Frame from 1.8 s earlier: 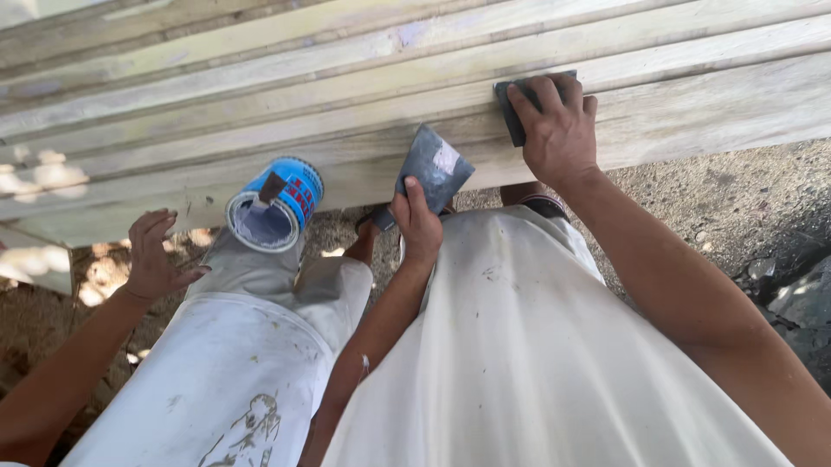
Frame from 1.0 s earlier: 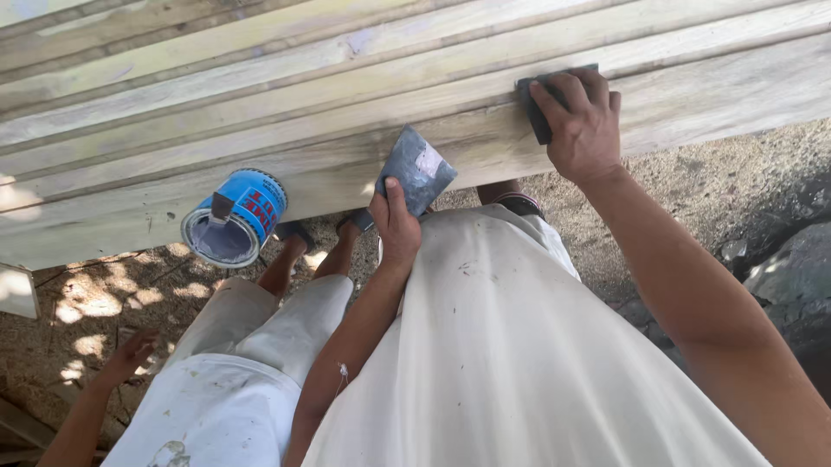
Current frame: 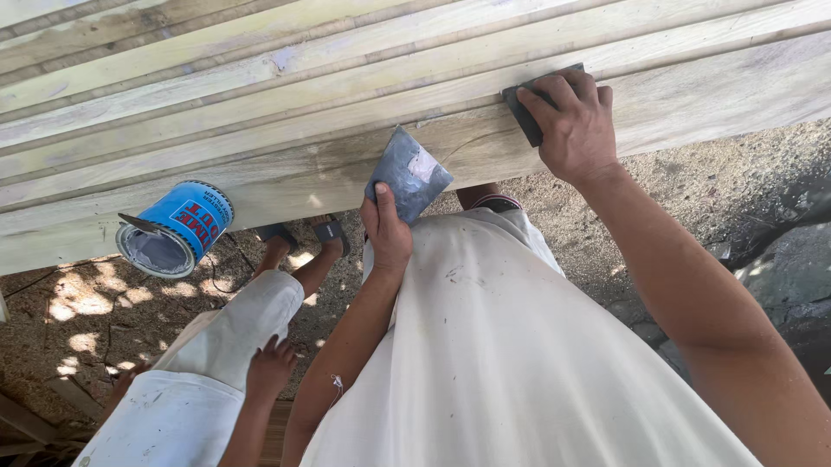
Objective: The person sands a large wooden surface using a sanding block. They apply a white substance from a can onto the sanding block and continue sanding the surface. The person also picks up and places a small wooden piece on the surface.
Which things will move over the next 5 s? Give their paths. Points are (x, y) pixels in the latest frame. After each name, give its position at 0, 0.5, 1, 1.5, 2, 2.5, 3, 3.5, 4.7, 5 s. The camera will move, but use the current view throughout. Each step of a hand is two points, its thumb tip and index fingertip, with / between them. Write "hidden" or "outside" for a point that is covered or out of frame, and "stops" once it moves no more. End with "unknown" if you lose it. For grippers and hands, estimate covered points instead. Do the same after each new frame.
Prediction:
metal scraper blade with putty blob: (408, 175) (421, 170) (427, 164) (430, 155) (432, 158) (461, 166) (478, 155) (494, 156) (502, 148) (503, 151)
dark square scraper blade: (539, 102) (544, 89) (530, 97) (606, 91) (609, 115) (601, 121) (604, 119) (591, 122) (615, 106) (623, 118)
left hand: (377, 186)/(395, 172) (391, 179)/(410, 169) (397, 174)/(416, 164) (398, 159)/(418, 159) (402, 158)/(421, 150) (429, 168)/(445, 156) (445, 162)/(462, 154) (461, 160)/(479, 153) (473, 149)/(488, 145) (473, 145)/(486, 137)
right hand: (540, 108)/(525, 88) (540, 105)/(528, 73) (534, 110)/(517, 88) (602, 107)/(592, 87) (611, 120)/(602, 107) (602, 127)/(590, 107) (604, 133)/(589, 109) (590, 144)/(575, 110) (617, 127)/(603, 99) (618, 123)/(609, 102)

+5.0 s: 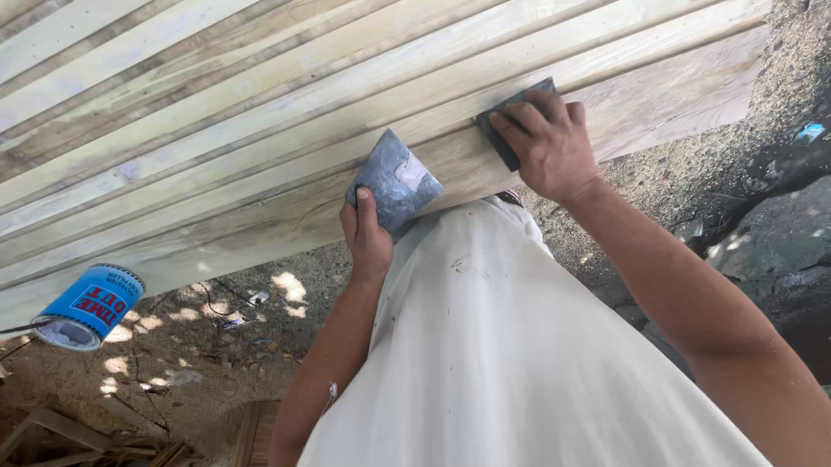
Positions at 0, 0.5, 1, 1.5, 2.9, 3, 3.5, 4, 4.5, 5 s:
metal scraper blade with putty blob: (395, 180) (392, 166) (457, 150) (489, 147) (516, 146) (516, 139) (532, 137) (600, 114) (544, 142) (524, 170)
dark square scraper blade: (513, 119) (574, 102) (669, 56) (660, 52) (723, 17) (719, 17) (737, 20) (663, 143) (653, 175) outside
left hand: (359, 184)/(378, 167) (361, 176)/(383, 165) (419, 159)/(437, 152) (456, 155)/(469, 146) (481, 153)/(495, 151) (481, 149)/(497, 151) (496, 147)/(514, 145) (581, 148)/(581, 110) (521, 175)/(524, 131) (500, 197)/(511, 183)
right hand: (509, 126)/(496, 106) (577, 111)/(567, 92) (656, 74)/(651, 51) (663, 66)/(647, 44) (725, 40)/(709, 12) (725, 40)/(704, 13) (730, 34)/(724, 12) (662, 167)/(651, 121) (651, 172)/(620, 150) outside

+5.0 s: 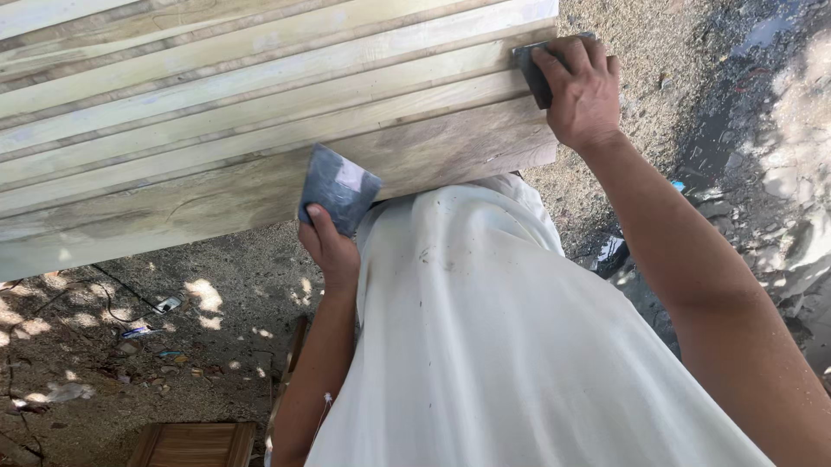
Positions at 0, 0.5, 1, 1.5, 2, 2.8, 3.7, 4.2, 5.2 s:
metal scraper blade with putty blob: (339, 189) (394, 186) (409, 187) (411, 187) (410, 193) (358, 213) (314, 227) (302, 226) (298, 230)
dark square scraper blade: (548, 67) (543, 81) (535, 101) (529, 91) (516, 103) (454, 119) (429, 143) (379, 142) (356, 141)
left hand: (312, 209)/(330, 200) (373, 206)/(391, 213) (389, 205)/(406, 206) (394, 202)/(412, 211) (390, 210)/(407, 224) (334, 230)/(354, 245) (286, 242)/(312, 230) (277, 245)/(305, 236) (271, 251)/(302, 240)
right hand: (555, 80)/(545, 57) (550, 98)/(537, 76) (536, 108)/(523, 86) (527, 103)/(520, 74) (520, 111)/(506, 89) (457, 137)/(438, 108) (432, 145)/(416, 130) (390, 157)/(362, 131) (370, 157)/(340, 125)

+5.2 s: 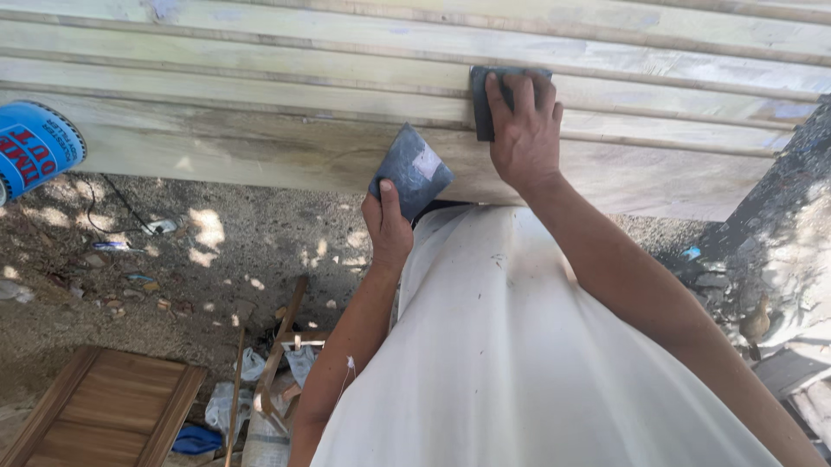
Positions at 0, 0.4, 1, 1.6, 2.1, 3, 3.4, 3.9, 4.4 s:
metal scraper blade with putty blob: (412, 173) (407, 173) (368, 178) (316, 143) (295, 136) (376, 104) (423, 112) (433, 141) (448, 126)
dark square scraper blade: (504, 100) (489, 117) (469, 116) (449, 96) (407, 79) (419, 138) (499, 138) (626, 25) outside
left hand: (383, 183)/(406, 184) (379, 185)/(403, 182) (336, 182)/(356, 167) (282, 151)/(311, 155) (256, 145)/(288, 139) (358, 122)/(372, 86) (397, 130)/(409, 99) (394, 155)/(410, 138) (411, 137)/(430, 132)
right hand: (508, 121)/(496, 78) (508, 136)/(490, 97) (479, 127)/(462, 87) (458, 115)/(439, 80) (413, 97)/(393, 59) (426, 160)/(399, 109) (518, 153)/(496, 123) (631, 40)/(624, 5) (615, 6)/outside

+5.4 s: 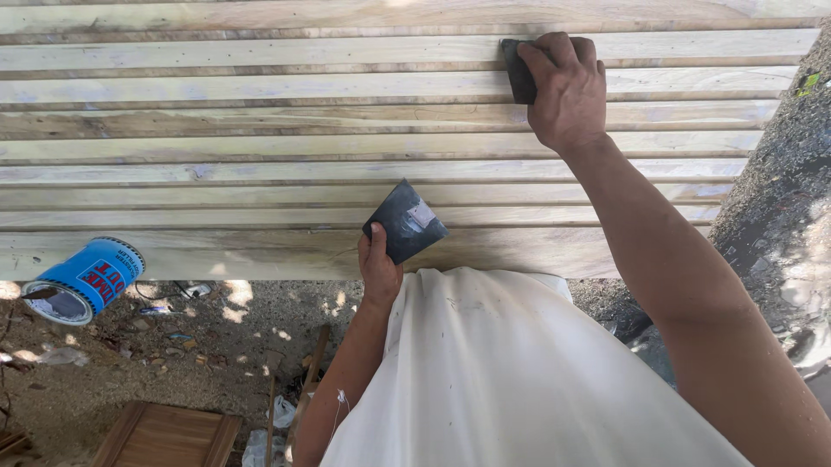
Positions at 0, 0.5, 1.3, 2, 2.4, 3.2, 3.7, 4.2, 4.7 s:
metal scraper blade with putty blob: (405, 222) (408, 213) (410, 218) (422, 211) (420, 210) (439, 209) (445, 208) stops
dark square scraper blade: (528, 69) (509, 81) (569, 103) (568, 101) (647, 95) (634, 95) (628, 92) (706, 79) (675, 118)
left hand: (374, 224)/(388, 216) (377, 217)/(397, 210) (377, 218)/(396, 210) (388, 211)/(407, 204) (387, 208)/(406, 202) (406, 207)/(424, 201) (412, 204)/(427, 200) (419, 211)/(436, 206) (414, 209)/(432, 206)
right hand: (542, 84)/(522, 51) (526, 98)/(510, 69) (578, 106)/(568, 83) (582, 108)/(565, 81) (643, 101)/(642, 82) (627, 111)/(628, 85) (636, 103)/(622, 81) (710, 91)/(706, 63) (667, 126)/(668, 107)

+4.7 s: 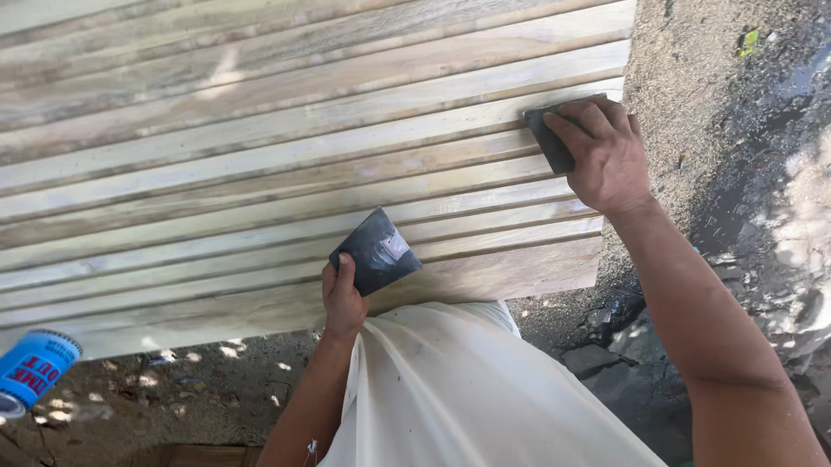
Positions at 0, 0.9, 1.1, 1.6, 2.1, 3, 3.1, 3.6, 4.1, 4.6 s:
metal scraper blade with putty blob: (375, 252) (377, 256) (373, 256) (375, 258) (373, 260) (365, 270) (362, 266) (268, 264) (230, 256) (235, 250)
dark square scraper blade: (561, 131) (518, 137) (531, 135) (534, 137) (530, 136) (475, 139) (466, 148) (258, 159) (276, 143) (305, 134)
left hand: (341, 256)/(361, 247) (340, 260)/(358, 250) (341, 263)/(361, 254) (340, 264)/(356, 253) (340, 268)/(356, 257) (332, 276)/(349, 259) (331, 276)/(349, 263) (237, 274)/(257, 258) (199, 263)/(221, 250) (200, 253)/(224, 241)
right hand: (556, 140)/(553, 122) (522, 146)/(505, 123) (533, 142)/(518, 121) (532, 145)/(518, 124) (532, 139)/(521, 123) (489, 146)/(467, 124) (473, 158)/(450, 133) (279, 166)/(244, 144) (294, 148)/(266, 131) (315, 141)/(290, 117)

